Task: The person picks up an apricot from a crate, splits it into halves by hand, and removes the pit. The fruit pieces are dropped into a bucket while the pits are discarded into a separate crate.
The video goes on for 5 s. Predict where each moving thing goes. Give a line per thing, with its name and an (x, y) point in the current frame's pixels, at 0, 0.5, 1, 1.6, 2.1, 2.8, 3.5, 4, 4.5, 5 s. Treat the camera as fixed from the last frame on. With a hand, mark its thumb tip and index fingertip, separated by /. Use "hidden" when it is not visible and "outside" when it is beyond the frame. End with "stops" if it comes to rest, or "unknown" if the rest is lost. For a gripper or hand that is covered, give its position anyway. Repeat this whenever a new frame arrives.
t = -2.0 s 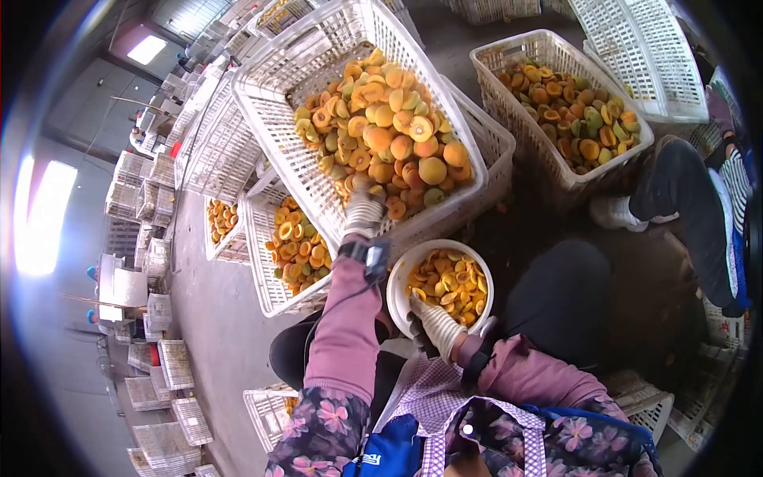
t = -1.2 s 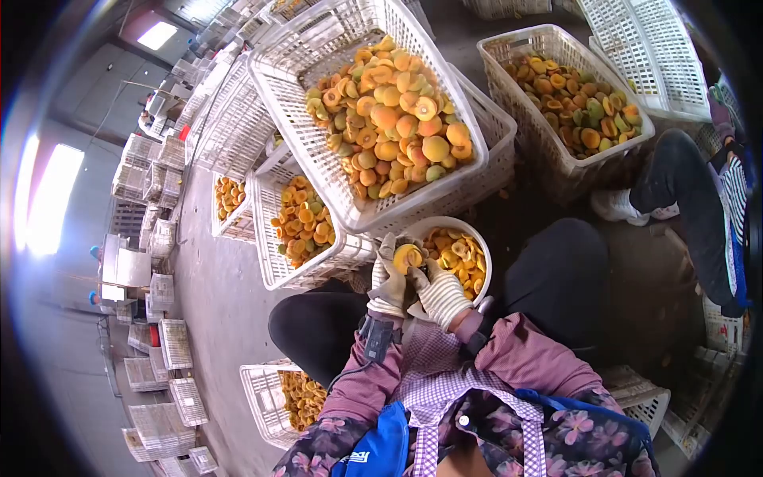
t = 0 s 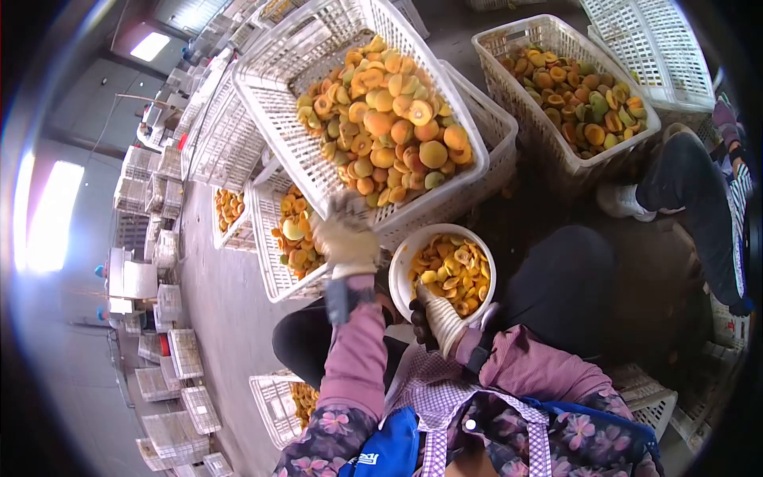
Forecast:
dark-handled pitting knife: (420, 312) (420, 266) (416, 290) (415, 300) (425, 292) (414, 289) (416, 295) (416, 272) (420, 290) (414, 304)
yellow-orange apricot half: hidden (413, 246) (407, 275) hidden hidden hidden hidden hidden hidden hidden
orange apricot half: hidden hidden hidden (403, 196) (404, 218) (406, 278) hidden hidden hidden hidden
greenish apricot half: hidden hidden hidden hidden hidden hidden (391, 196) (413, 251) (408, 273) (279, 213)
left hand: (366, 215)/(351, 200) (412, 241)/(412, 233) (386, 252)/(407, 259) (396, 188)/(391, 184) (405, 222)/(404, 210) (387, 255)/(403, 267) (388, 196)/(379, 182) (399, 246)/(410, 237) (394, 263)/(409, 256) (356, 181)/(347, 167)
right hand: (416, 286)/(412, 308) (420, 271)/(421, 261) (409, 292)/(413, 285) (418, 274)/(412, 295) (420, 268)/(416, 271) (408, 295)/(412, 288) (417, 268)/(412, 291) (415, 273)/(419, 266) (410, 292)/(415, 283) (412, 278)/(411, 302)

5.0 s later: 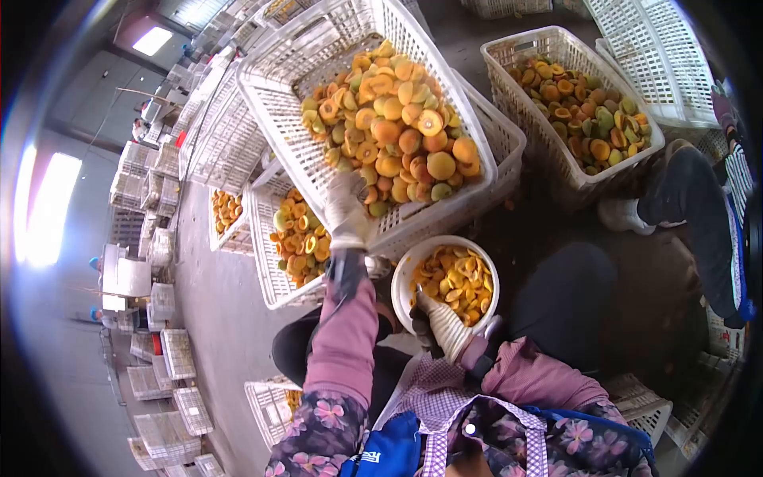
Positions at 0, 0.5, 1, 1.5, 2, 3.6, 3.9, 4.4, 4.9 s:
dark-handled pitting knife: (421, 318) (423, 302) (423, 298) (420, 304) (421, 328) (414, 326) (418, 327) (442, 309) (444, 302)
green and yellow apricot half: (378, 209) (392, 220) (413, 287) (414, 292) hidden hidden hidden hidden hidden
orange apricot half: hidden hidden (378, 225) (378, 225) (378, 225) (410, 305) (416, 307) hidden hidden
left hand: (362, 191)/(353, 175) (400, 226)/(396, 207) (394, 270)/(411, 267) (397, 278)/(405, 267) (364, 229)/(361, 219) (401, 271)/(414, 285) (337, 255)/(358, 248) (388, 273)/(398, 269) (412, 277)/(415, 269)
right hand: (420, 293)/(417, 316) (423, 284)/(418, 288) (419, 300)/(423, 292) (415, 308)/(418, 303) (414, 302)/(412, 324) (411, 321)/(411, 339) (409, 314)/(410, 330) (446, 273)/(437, 295) (445, 273)/(438, 291)

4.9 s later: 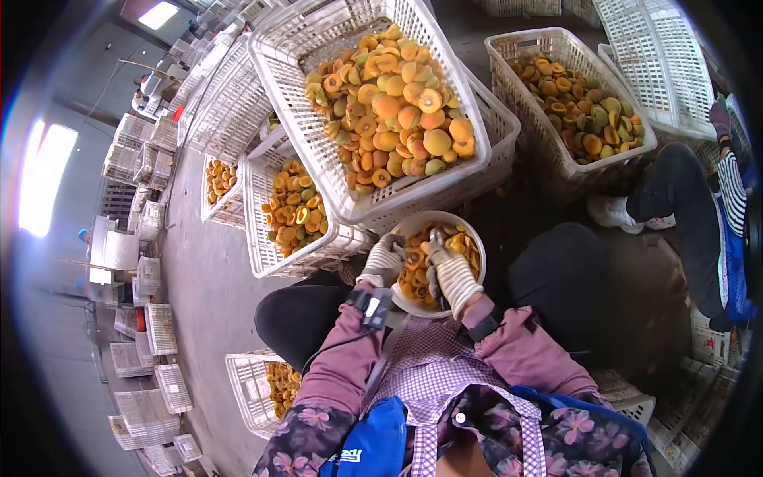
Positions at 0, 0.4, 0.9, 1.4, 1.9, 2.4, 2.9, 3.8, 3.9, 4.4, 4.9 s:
dark-handled pitting knife: (433, 270) (411, 275) (406, 295) (416, 274) (415, 277) (416, 278) (414, 270) (415, 267) (415, 269) (412, 275) (412, 284)
orange apricot half: (401, 249) (401, 256) (397, 268) hidden hidden hidden hidden hidden hidden hidden hidden
golden apricot half: hidden hidden hidden hidden (385, 181) (326, 219) (404, 252) (405, 251) (404, 254) (412, 258) hidden
left hand: (401, 249)/(404, 241) (389, 236)/(398, 239) (379, 236)/(397, 235) (382, 175)/(376, 167) (387, 181)/(384, 171) (299, 218)/(321, 209) (379, 231)/(401, 234) (390, 253)/(391, 235) (385, 248)/(400, 241) (407, 243)/(412, 247) (364, 162)/(345, 144)
right hand: (435, 240)/(428, 259) (410, 270)/(419, 264) (402, 290)/(408, 290) (417, 248)/(409, 270) (418, 250)/(409, 265) (416, 254)/(410, 269) (404, 272)/(418, 262) (410, 268)/(421, 265) (408, 272)/(423, 270) (403, 283)/(407, 274) (413, 261)/(406, 284)

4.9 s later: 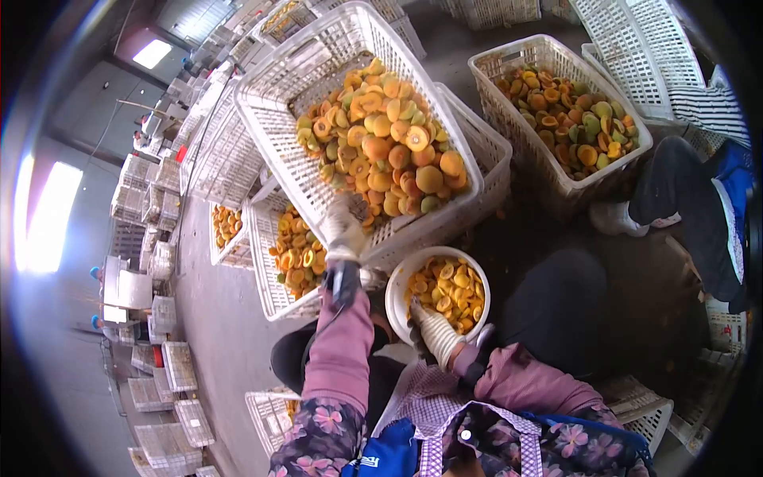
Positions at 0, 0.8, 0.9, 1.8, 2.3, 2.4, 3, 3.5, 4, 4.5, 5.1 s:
dark-handled pitting knife: (415, 324) (411, 305) (412, 310) (414, 312) (414, 311) (410, 318) (400, 341) (408, 322) (414, 304) (416, 308) (409, 334)
deep orange apricot half: hidden hidden hidden (390, 252) (402, 299) (400, 308) (378, 286) hidden hidden hidden hidden
yellow-green apricot half: hidden hidden hidden hidden hidden hidden hidden hidden (409, 285) (407, 298) (407, 320)
left hand: (358, 209)/(337, 193) (387, 289)/(390, 273) (387, 285)/(395, 273) (390, 258)/(386, 241) (388, 280)/(406, 288) (392, 283)/(408, 298) (374, 279)/(377, 277) (381, 222)/(377, 218) (399, 281)/(405, 265) (399, 288)/(408, 287) (408, 300)/(413, 302)
right hand: (414, 303)/(409, 324) (406, 309)/(413, 296) (404, 313)/(415, 305) (413, 289)/(407, 294) (406, 320)/(412, 304) (400, 322)/(401, 315) (397, 326)/(403, 351) (407, 295)/(403, 314) (407, 311)/(414, 298) (407, 316)/(404, 311) (400, 330)/(402, 346)

